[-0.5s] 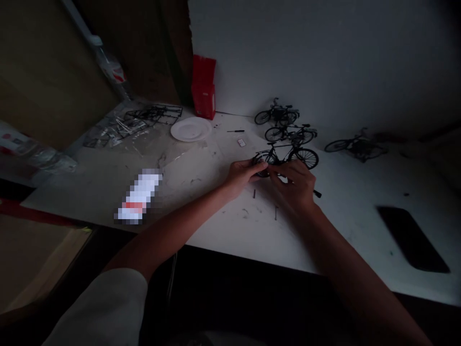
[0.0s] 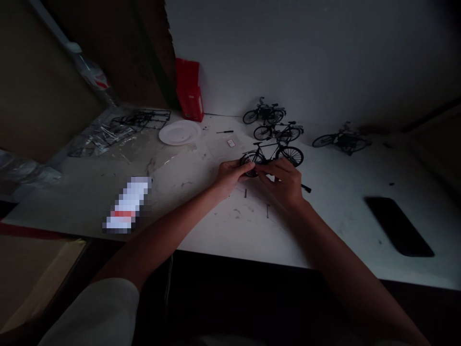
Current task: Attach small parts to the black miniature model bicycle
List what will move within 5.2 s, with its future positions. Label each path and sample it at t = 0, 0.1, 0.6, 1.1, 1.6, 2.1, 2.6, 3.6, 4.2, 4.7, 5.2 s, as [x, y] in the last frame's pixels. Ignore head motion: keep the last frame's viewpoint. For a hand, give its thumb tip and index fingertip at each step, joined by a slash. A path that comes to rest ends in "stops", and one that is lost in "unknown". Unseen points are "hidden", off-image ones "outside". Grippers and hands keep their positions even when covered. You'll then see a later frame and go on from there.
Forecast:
right hand: [260, 169]/[254, 169] [259, 168]/[254, 169] [257, 169]/[255, 167] [260, 168]/[259, 167] [261, 167]/[257, 163] [258, 170]/[253, 166] [259, 170]/[255, 167] [258, 170]/[254, 167] [257, 171]/[254, 165] [256, 170]/[252, 166] [297, 172]/[298, 173]

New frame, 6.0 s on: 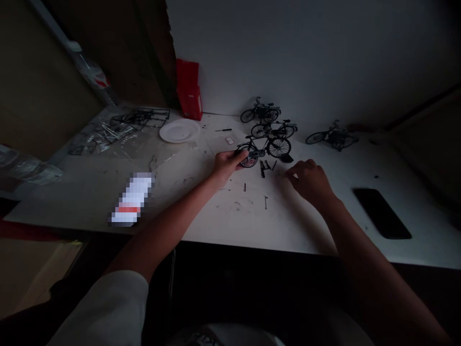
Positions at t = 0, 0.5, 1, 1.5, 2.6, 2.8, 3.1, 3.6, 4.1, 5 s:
black miniature model bicycle: [263, 149] [260, 145] [261, 146] [265, 148] [276, 157] [276, 157] [275, 157] [260, 141] [260, 143] [246, 128]
small black chain guard: [262, 169] [262, 166] [273, 170] [281, 167] [268, 162] [268, 163] [268, 163] [256, 147] [255, 148] [242, 133]
left hand: [249, 149]/[247, 154] [246, 146]/[244, 149] [247, 147]/[245, 151] [249, 148]/[246, 153] [259, 157]/[256, 161] [258, 157]/[256, 161] [259, 158]/[256, 162] [245, 142]/[243, 146] [246, 144]/[243, 147] [230, 132]/[226, 136]
right hand: [288, 174]/[285, 176] [261, 170]/[269, 175] [264, 170]/[268, 173] [270, 164]/[271, 170] [264, 160]/[263, 170] [264, 161]/[262, 170] [264, 160]/[262, 170] [269, 167]/[268, 169] [270, 172]/[267, 171] [282, 173]/[280, 173]

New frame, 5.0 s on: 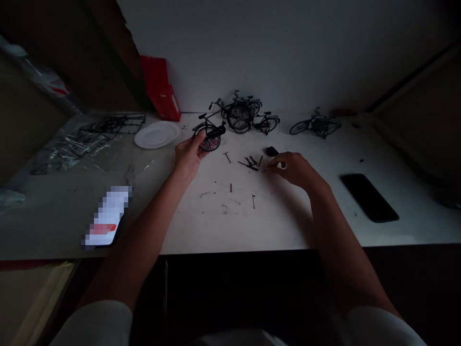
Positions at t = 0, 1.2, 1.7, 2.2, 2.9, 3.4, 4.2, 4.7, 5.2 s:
black miniature model bicycle: [223, 125] [236, 135] [235, 137] [235, 137] [245, 146] [251, 152] [250, 153] [250, 154] [245, 158]
tiny dark pedal pin: [231, 187] hidden hidden hidden [242, 161] [241, 160] hidden hidden hidden
left hand: [206, 131]/[204, 135] [220, 137]/[221, 144] [219, 138]/[221, 143] [221, 140]/[222, 144] [234, 151]/[233, 157] [241, 155]/[240, 159] [241, 158]/[240, 164] [247, 162]/[242, 165] [240, 157]/[239, 162]
right hand: [268, 168]/[266, 168] [233, 185]/[231, 190] [232, 182]/[230, 183] [237, 178]/[237, 180] [245, 160]/[243, 160] [247, 156]/[245, 160] [242, 164]/[247, 165] [238, 164]/[254, 172] [242, 160]/[243, 154]

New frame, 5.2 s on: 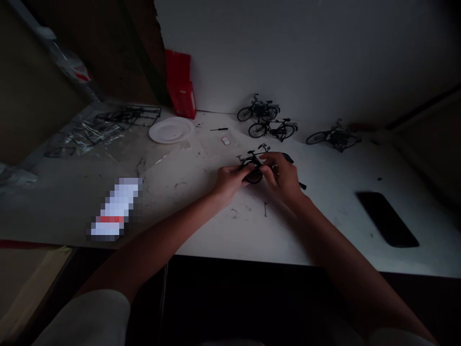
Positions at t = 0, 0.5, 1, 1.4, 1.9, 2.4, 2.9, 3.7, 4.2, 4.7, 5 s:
right hand: [260, 165]/[260, 159] [256, 169]/[257, 170] [252, 168]/[264, 175] [257, 170]/[255, 163] [258, 168]/[260, 169] [258, 173]/[259, 165] [256, 171]/[264, 173] [257, 169]/[262, 170] [260, 169]/[257, 166] [257, 172]/[269, 178] [261, 170]/[260, 165]

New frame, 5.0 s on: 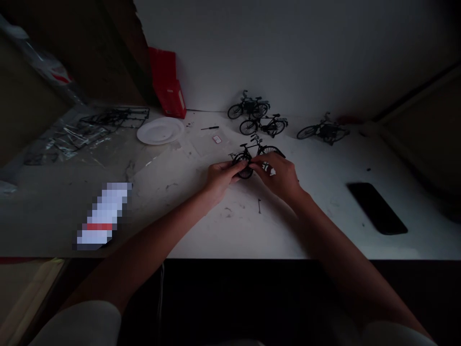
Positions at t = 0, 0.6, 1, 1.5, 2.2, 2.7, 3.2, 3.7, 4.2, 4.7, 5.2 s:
right hand: [252, 166]/[251, 161] [251, 168]/[258, 170] [249, 167]/[258, 172] [253, 166]/[251, 164] [261, 161]/[252, 162] [256, 164]/[251, 165] [260, 164]/[250, 167] [259, 166]/[251, 169] [248, 175]/[255, 171] [257, 172]/[259, 165] [255, 167]/[253, 167]

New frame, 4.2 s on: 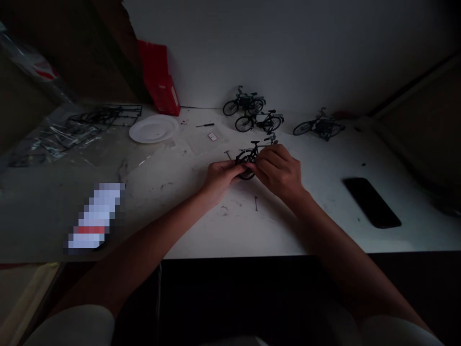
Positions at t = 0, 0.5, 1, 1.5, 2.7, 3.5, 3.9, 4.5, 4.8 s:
black miniature model bicycle: [259, 157] [257, 158] [252, 157] [258, 162] [252, 157] [253, 159] [253, 160] [250, 162] [248, 163]
right hand: [245, 173]/[252, 168] [253, 169]/[255, 162] [251, 164]/[249, 164] [245, 168]/[262, 173] [247, 164]/[250, 165] [244, 164]/[254, 170] [250, 171]/[251, 156] [251, 168]/[249, 147] [249, 170]/[246, 150]

